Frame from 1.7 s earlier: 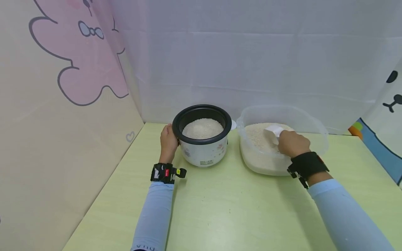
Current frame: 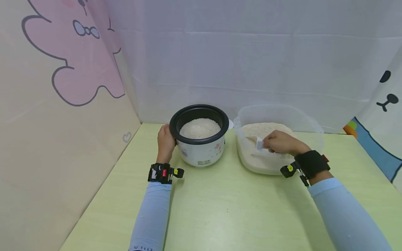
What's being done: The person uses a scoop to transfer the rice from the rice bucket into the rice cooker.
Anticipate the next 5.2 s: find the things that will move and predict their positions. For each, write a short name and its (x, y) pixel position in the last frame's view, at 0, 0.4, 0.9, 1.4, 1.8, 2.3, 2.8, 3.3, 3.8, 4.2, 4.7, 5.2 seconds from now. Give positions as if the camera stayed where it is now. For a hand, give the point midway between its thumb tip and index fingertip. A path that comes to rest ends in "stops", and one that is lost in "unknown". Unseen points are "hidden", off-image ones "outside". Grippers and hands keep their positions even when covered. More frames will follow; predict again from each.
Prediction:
white plastic rice scoop: (256, 143) (256, 137) (256, 133) (256, 130) (262, 122) (264, 112) (241, 102) (226, 103) (225, 103) (225, 104) (226, 103) (221, 105)
right hand: (264, 147) (263, 142) (263, 137) (266, 134) (273, 128) (272, 119) (252, 116) (232, 111) (229, 116) (230, 119) (233, 119) (228, 121)

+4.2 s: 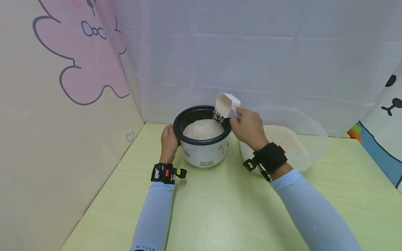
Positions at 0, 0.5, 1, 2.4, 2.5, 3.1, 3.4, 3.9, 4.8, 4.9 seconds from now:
white plastic rice scoop: (229, 105) (230, 105) (225, 106) (205, 113) (204, 115) (203, 122) (210, 115) (242, 109) (288, 131) (288, 133)
right hand: (234, 121) (236, 120) (232, 122) (215, 124) (215, 125) (216, 131) (223, 127) (252, 122) (295, 139) (298, 141)

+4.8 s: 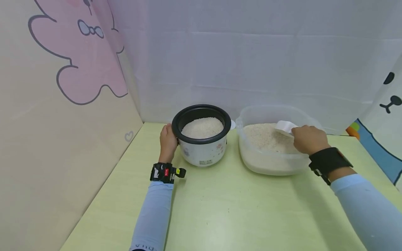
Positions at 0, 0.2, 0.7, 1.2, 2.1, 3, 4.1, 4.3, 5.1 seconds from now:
white plastic rice scoop: (286, 129) (287, 131) (288, 144) (280, 145) (266, 147) (260, 139) (261, 131) (265, 126) (241, 106)

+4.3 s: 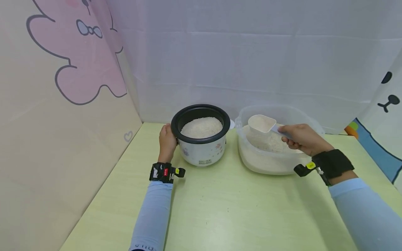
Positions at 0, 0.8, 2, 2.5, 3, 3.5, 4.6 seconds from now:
white plastic rice scoop: (264, 125) (240, 105) (224, 103) (216, 103) (211, 105) (209, 106) (210, 115)
right hand: (279, 130) (253, 116) (231, 109) (221, 111) (218, 112) (217, 115) (220, 126)

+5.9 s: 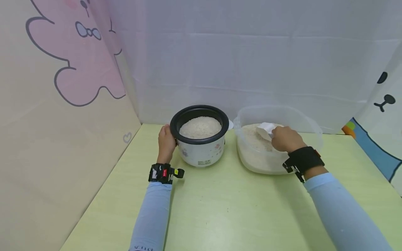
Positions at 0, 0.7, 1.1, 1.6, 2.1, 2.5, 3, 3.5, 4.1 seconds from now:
white plastic rice scoop: (267, 131) (260, 140) (258, 142) (257, 144) (258, 142) (258, 140) (258, 133) (263, 117) (250, 102)
right hand: (273, 138) (267, 142) (264, 145) (261, 149) (263, 142) (266, 138) (271, 133) (272, 122) (257, 109)

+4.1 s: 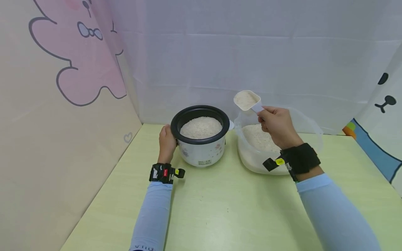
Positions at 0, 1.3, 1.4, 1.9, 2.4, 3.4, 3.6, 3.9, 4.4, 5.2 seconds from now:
white plastic rice scoop: (250, 102) (224, 106) (222, 106) (218, 106) (217, 107) (210, 111) (210, 107) (211, 112) (231, 100) (231, 161)
right hand: (258, 110) (230, 114) (228, 114) (224, 115) (223, 117) (221, 122) (223, 121) (224, 123) (233, 118) (221, 182)

